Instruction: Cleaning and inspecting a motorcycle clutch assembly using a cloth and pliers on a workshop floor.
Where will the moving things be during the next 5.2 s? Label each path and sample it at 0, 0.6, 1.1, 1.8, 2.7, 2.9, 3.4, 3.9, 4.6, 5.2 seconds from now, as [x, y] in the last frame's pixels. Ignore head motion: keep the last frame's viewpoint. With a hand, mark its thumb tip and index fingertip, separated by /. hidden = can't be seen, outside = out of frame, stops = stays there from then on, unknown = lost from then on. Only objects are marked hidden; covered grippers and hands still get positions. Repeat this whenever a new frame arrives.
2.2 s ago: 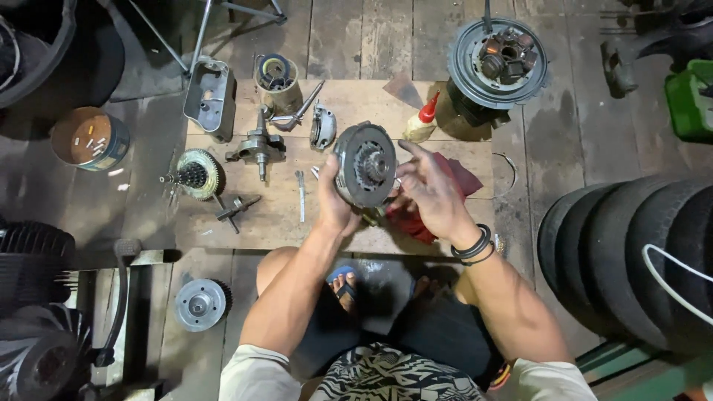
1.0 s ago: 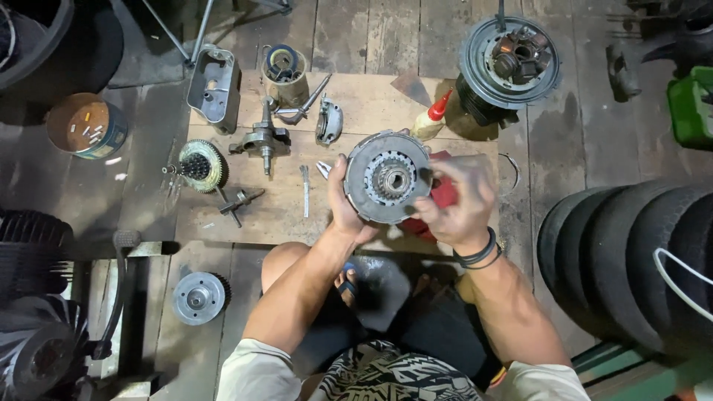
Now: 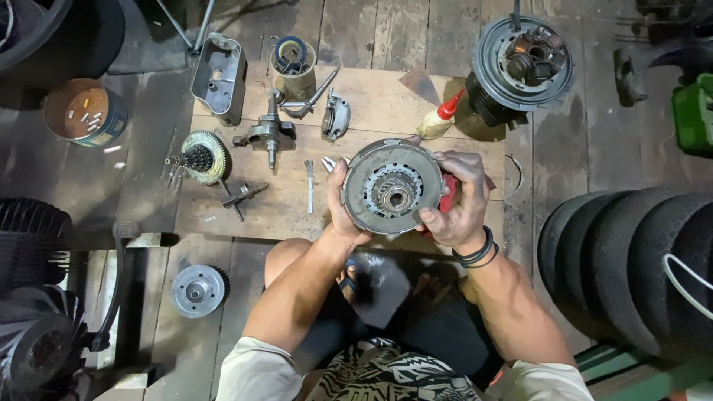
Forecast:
round metal clutch assembly: [392, 187] [388, 176] [389, 180] [389, 182] [400, 185] [394, 193] [385, 202] [395, 202] [418, 232] [434, 225]
left hand: [340, 157]/[395, 142] [339, 151]/[391, 135] [339, 155]/[391, 140] [340, 154]/[394, 140] [342, 166]/[387, 142] [343, 193]/[369, 163] [333, 207]/[357, 171] [342, 202]/[367, 163] [357, 242]/[382, 185] [384, 227]/[418, 155]
right hand: [420, 209]/[440, 160] [422, 199]/[434, 150] [433, 203]/[440, 155] [441, 205]/[438, 159] [436, 190]/[435, 150] [444, 178]/[416, 152] [435, 174]/[405, 156] [451, 183]/[421, 159] [482, 262]/[476, 207] [501, 261]/[514, 214]

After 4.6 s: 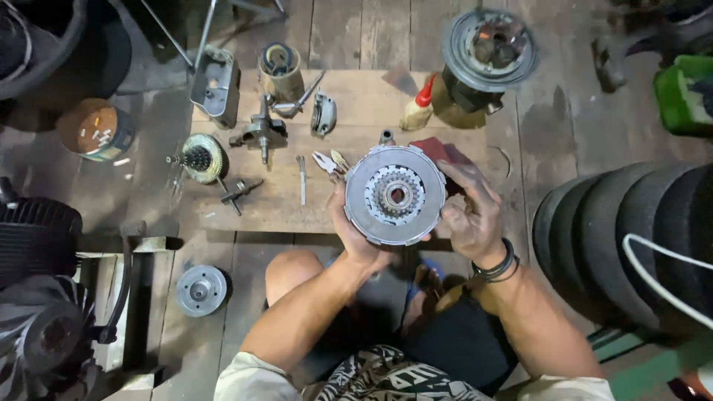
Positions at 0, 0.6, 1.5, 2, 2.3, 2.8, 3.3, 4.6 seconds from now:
round metal clutch assembly: [394, 195] [404, 181] [472, 187] [462, 185] [462, 186] [463, 187] [472, 187] [468, 182]
left hand: [335, 205]/[359, 156] [355, 182]/[385, 119] [411, 150]/[407, 132] [428, 163]/[424, 145] [428, 165]/[426, 147] [430, 166]/[429, 147] [436, 168]/[434, 150] [487, 238]/[461, 137]
right hand: [448, 208]/[442, 162] [469, 209]/[479, 167] [480, 169]/[466, 142] [495, 216]/[482, 193] [496, 226]/[484, 204] [499, 236]/[486, 216] [486, 185]/[471, 170] [492, 173]/[479, 162]

